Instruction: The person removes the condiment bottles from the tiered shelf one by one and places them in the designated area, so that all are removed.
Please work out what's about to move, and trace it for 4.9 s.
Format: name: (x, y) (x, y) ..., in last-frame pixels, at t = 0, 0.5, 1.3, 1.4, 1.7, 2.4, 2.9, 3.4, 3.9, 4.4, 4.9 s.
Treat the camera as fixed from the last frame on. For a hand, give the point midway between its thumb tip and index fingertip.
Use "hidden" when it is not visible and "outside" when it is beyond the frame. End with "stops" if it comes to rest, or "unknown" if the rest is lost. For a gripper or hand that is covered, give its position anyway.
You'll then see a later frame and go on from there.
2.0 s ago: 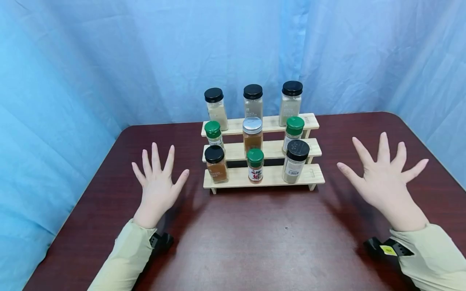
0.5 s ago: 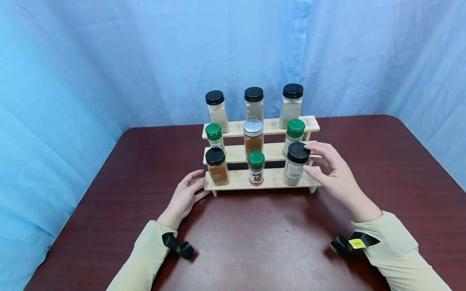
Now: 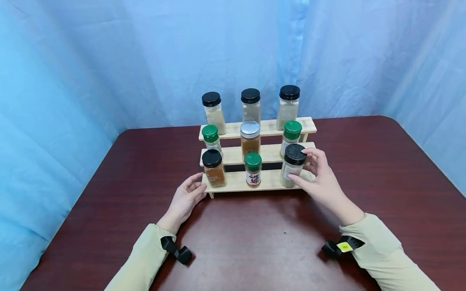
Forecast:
black-lidded round spice jar with white label: (293, 166) (293, 166) (295, 166) (295, 165) (298, 165) (339, 156) (338, 150) (333, 144) stops
right hand: (300, 163) (299, 163) (303, 163) (303, 163) (306, 162) (349, 150) (346, 143) (340, 138) (340, 134) (341, 134) (348, 130)

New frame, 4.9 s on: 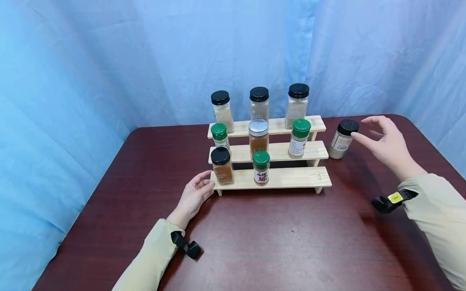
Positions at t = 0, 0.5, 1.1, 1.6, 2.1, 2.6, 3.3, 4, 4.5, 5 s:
green-lidded spice jar with red-lettered label: (261, 168) (261, 168) (261, 168) (261, 168) (261, 168) (261, 167) (260, 167) (261, 167) (263, 166) (276, 157)
right hand: (358, 129) (371, 134) (347, 153) (308, 166) (275, 169) (263, 170) (261, 168) (262, 166) (267, 163) (280, 153)

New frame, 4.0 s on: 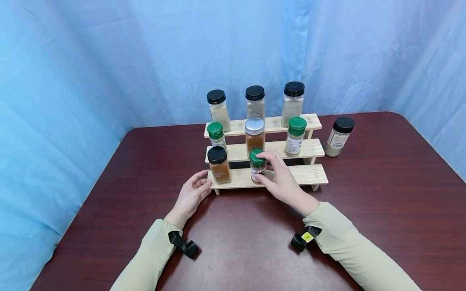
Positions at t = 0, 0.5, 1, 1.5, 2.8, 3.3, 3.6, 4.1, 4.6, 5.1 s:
green-lidded spice jar with red-lettered label: (258, 166) (261, 165) (273, 156) (297, 143) (359, 146) (370, 146) (366, 144) (365, 140) stops
right hand: (259, 165) (264, 162) (276, 151) (303, 138) (365, 139) (374, 137) (369, 135) stops

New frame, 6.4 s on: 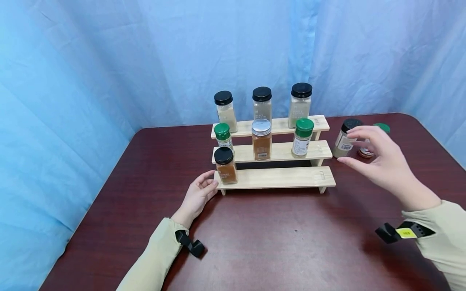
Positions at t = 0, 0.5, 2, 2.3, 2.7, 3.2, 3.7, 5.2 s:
black-lidded square jar of brown spice: (226, 166) (226, 166) (226, 166) (225, 166) (225, 166) (226, 167) (227, 174) (270, 187)
right hand: (347, 151) (309, 164) (232, 166) (231, 166) (230, 165) (231, 166) (232, 173) (277, 188)

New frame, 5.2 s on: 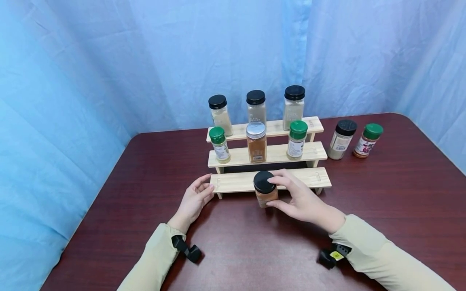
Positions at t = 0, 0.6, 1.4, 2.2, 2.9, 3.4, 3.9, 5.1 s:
black-lidded square jar of brown spice: (266, 189) (303, 182) (352, 179) (397, 160) (401, 145) (403, 142) (401, 140) (398, 139)
right hand: (272, 190) (309, 182) (359, 178) (407, 155) (411, 139) (416, 136) (415, 135) (411, 125)

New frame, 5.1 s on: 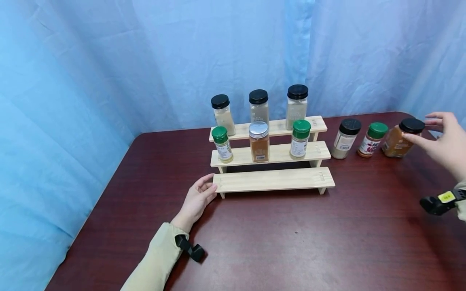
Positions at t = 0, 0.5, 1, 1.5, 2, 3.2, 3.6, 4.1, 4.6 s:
right hand: (417, 124) (407, 125) (361, 137) (338, 138) (318, 135) (305, 139) stops

